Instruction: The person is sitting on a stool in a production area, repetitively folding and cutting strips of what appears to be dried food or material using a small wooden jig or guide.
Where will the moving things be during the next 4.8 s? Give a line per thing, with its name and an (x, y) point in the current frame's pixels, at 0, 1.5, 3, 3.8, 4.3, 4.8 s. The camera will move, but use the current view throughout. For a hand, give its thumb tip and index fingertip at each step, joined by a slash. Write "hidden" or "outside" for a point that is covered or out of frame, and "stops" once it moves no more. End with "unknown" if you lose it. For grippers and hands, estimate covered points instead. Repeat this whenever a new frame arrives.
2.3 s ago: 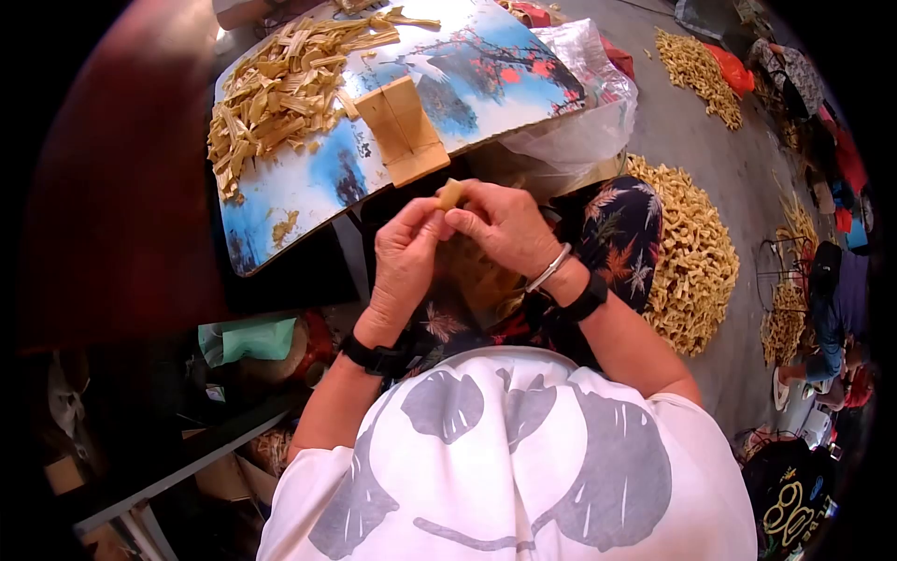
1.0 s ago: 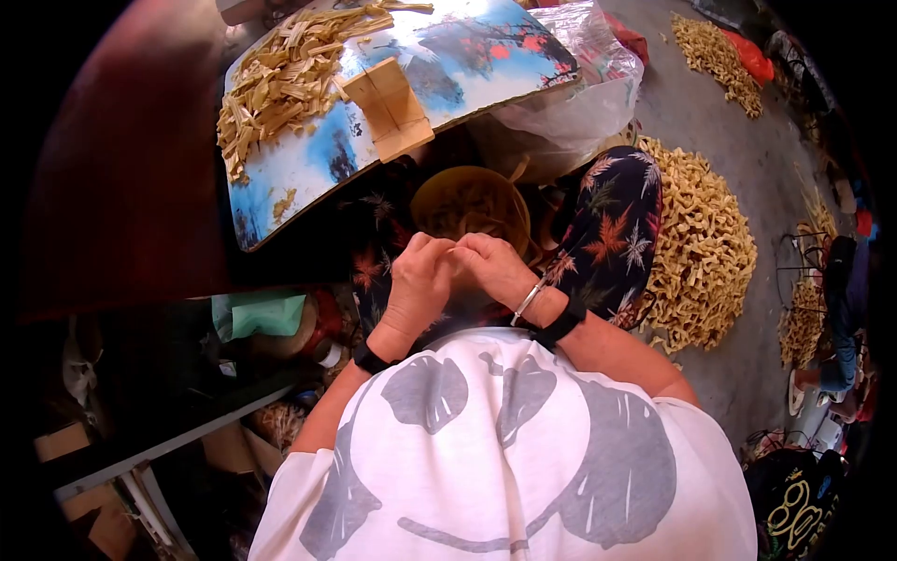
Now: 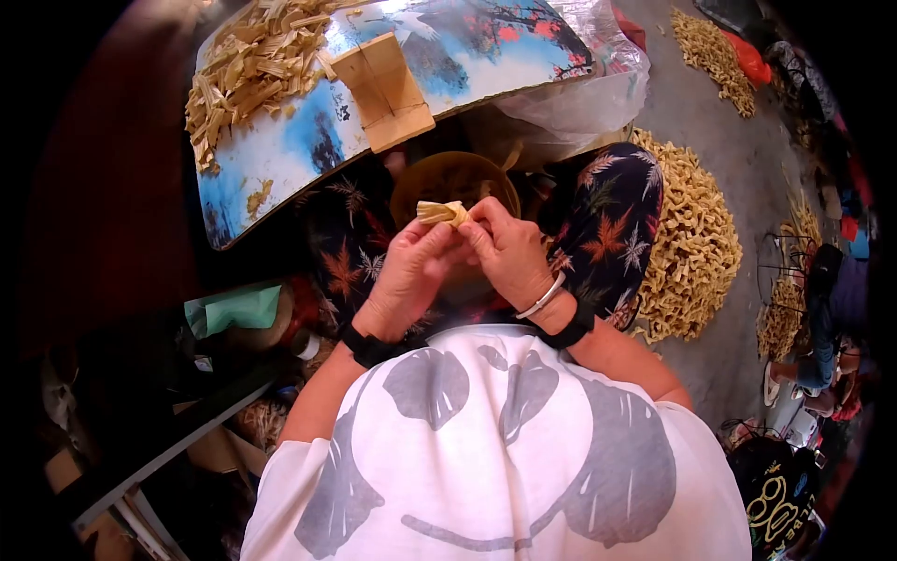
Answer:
long pale yellow tofu skin strip: (443, 213) (451, 205) (387, 211) (442, 223) (475, 230) (460, 222)
left hand: (447, 224)/(455, 209) (434, 230)/(444, 234) (384, 223)/(395, 216) (461, 233)/(467, 225) (446, 235)/(462, 220) (446, 218)/(462, 198)
right hand: (462, 225)/(471, 223) (435, 226)/(440, 221) (455, 167)/(461, 152) (450, 259)/(449, 249) (485, 221)/(476, 211) (464, 215)/(469, 212)

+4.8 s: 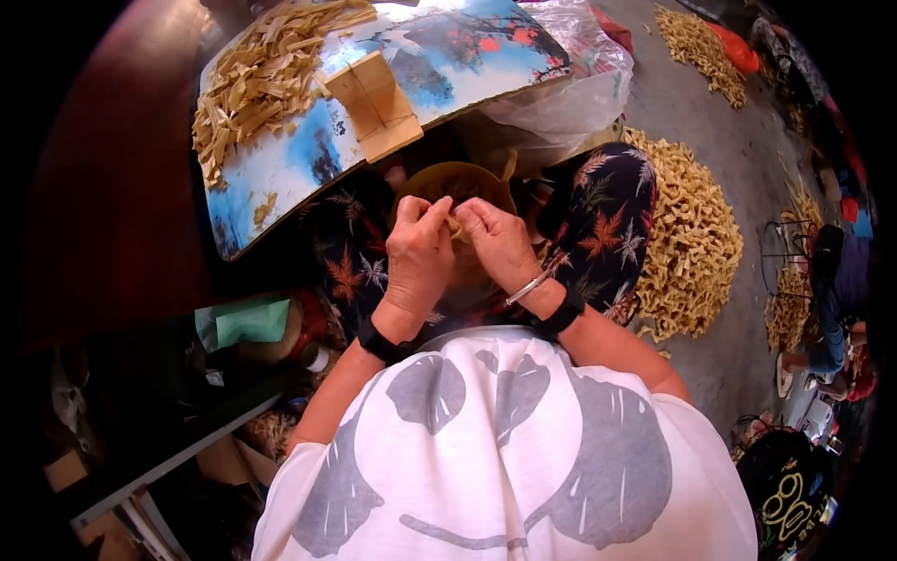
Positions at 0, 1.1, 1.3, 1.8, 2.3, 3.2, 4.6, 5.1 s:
long pale yellow tofu skin strip: (453, 223) (442, 220) (433, 207) (453, 211) (456, 219) (383, 130) (446, 230) (460, 246)
left hand: (439, 220)/(452, 199) (422, 218)/(423, 218) (442, 221)/(446, 206) (443, 226)/(448, 219) (454, 225)/(455, 224) (363, 150)/(374, 160) (428, 228)/(453, 248) (454, 237)/(463, 235)
right hand: (456, 216)/(461, 214) (463, 223)/(472, 222) (453, 222)/(461, 221) (458, 196)/(452, 200) (454, 201)/(453, 207) (404, 95)/(405, 107) (440, 233)/(446, 225) (462, 259)/(458, 248)

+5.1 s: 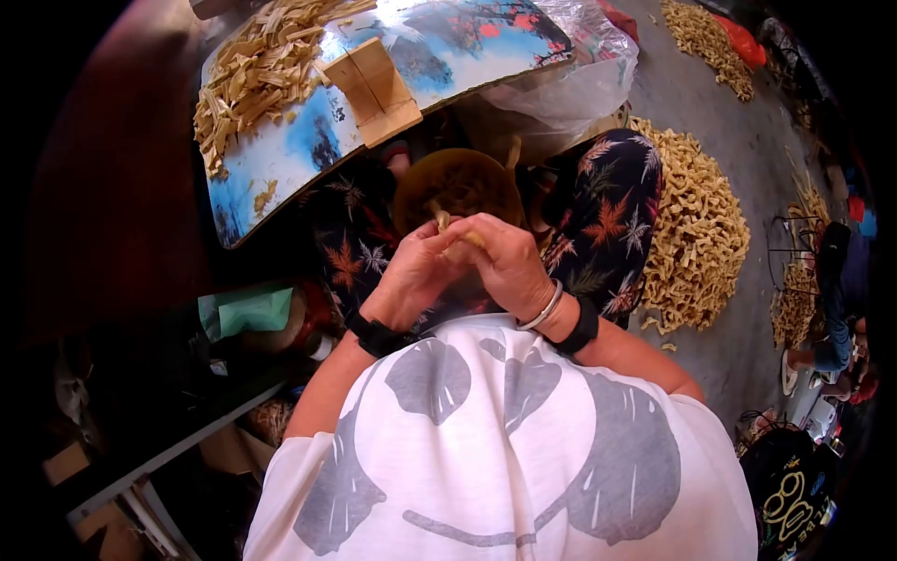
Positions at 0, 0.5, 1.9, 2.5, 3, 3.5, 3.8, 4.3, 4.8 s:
long pale yellow tofu skin strip: (460, 230) (447, 247) (463, 232) (445, 221) (444, 216) (423, 199) (450, 211) (428, 209) (362, 69)
left hand: (455, 222)/(463, 220) (435, 221)/(452, 222) (443, 230)/(454, 212) (429, 218)/(430, 211) (433, 216)/(431, 211) (417, 207)/(422, 190) (446, 222)/(449, 216) (412, 217)/(419, 233) (339, 83)/(343, 88)
right hand: (461, 243)/(457, 231) (461, 254)/(459, 247) (461, 210)/(465, 210) (458, 210)/(444, 220) (453, 207)/(459, 211) (442, 218)/(451, 206) (443, 196)/(446, 185) (434, 190)/(440, 193) (383, 52)/(394, 55)

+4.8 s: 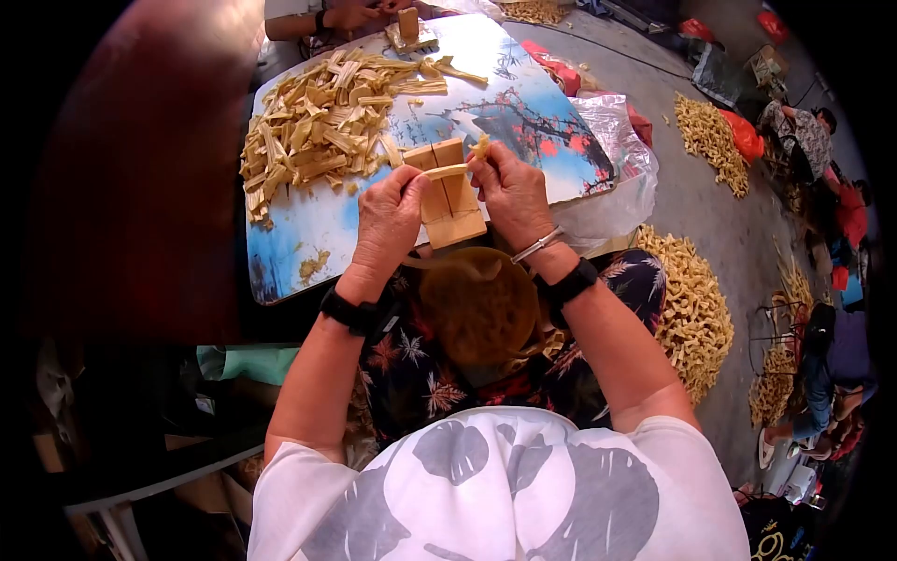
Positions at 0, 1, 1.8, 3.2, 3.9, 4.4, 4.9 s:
long pale yellow tofu skin strip: (446, 171) (488, 324) (494, 332) (479, 311) (493, 303) (488, 314) (441, 192)
left hand: (423, 178)/(422, 183) (466, 319)/(482, 334) (474, 325)/(492, 305) (475, 319)/(478, 305) (480, 320)/(482, 338) (473, 328)/(477, 349) (416, 208)/(420, 216)
right hand: (471, 161)/(478, 165) (489, 323)/(486, 314) (495, 315)/(492, 317) (498, 322)/(504, 315) (480, 318)/(480, 312) (478, 301)/(491, 306) (470, 173)/(473, 181)

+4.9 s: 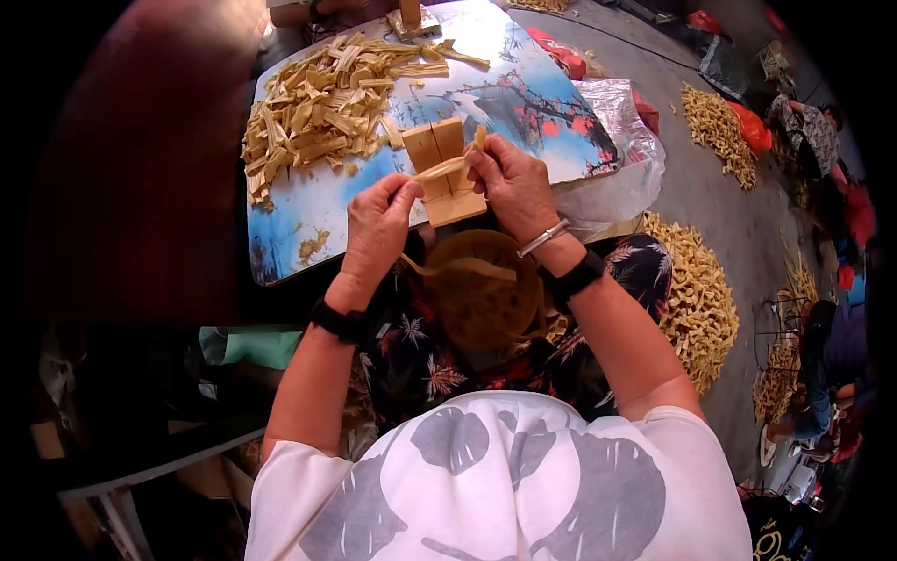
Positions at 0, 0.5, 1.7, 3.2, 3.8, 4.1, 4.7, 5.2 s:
long pale yellow tofu skin strip: (440, 170) (398, 157) (496, 310) (475, 275) (491, 305) (499, 303) (495, 272) (442, 148)
left hand: (414, 186)/(419, 194) (390, 167)/(405, 173) (479, 311)/(494, 298) (478, 288)/(483, 279) (470, 308)/(475, 320) (490, 311)/(492, 306) (487, 289)/(484, 293) (418, 157)/(418, 164)
right hand: (469, 151)/(472, 158) (476, 170)/(483, 169) (497, 295)/(497, 295) (493, 311)/(505, 293) (509, 288)/(517, 293) (501, 284)/(502, 298) (490, 279)/(492, 281) (468, 135)/(474, 137)

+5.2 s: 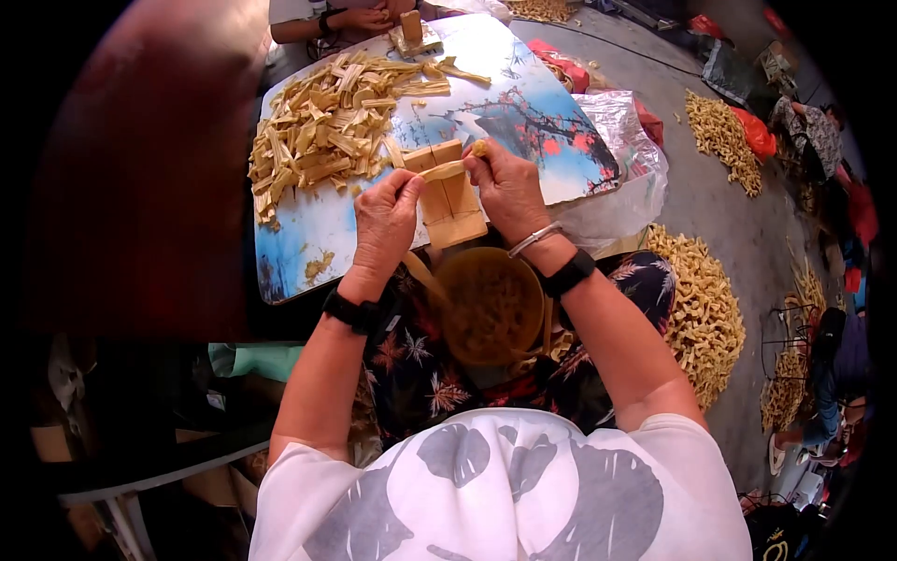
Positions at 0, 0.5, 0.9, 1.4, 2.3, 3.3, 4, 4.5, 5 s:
long pale yellow tofu skin strip: (442, 171) (436, 218) (505, 301) (505, 328) (504, 324) (478, 292) (489, 313) (447, 191) (399, 184)
left hand: (418, 180)/(419, 187) (430, 228)/(443, 222) (468, 301)/(484, 314) (498, 330)/(503, 319) (489, 316)/(514, 296) (490, 309)/(488, 290) (471, 317)/(477, 329) (430, 200)/(428, 204) (392, 186)/(402, 192)
right hand: (467, 158)/(473, 159) (485, 257)/(497, 241) (502, 311)/(501, 298) (515, 342)/(510, 331) (513, 311)/(493, 314) (494, 336)/(502, 324) (499, 291)/(503, 293) (467, 173)/(471, 185) (482, 192)/(491, 188)

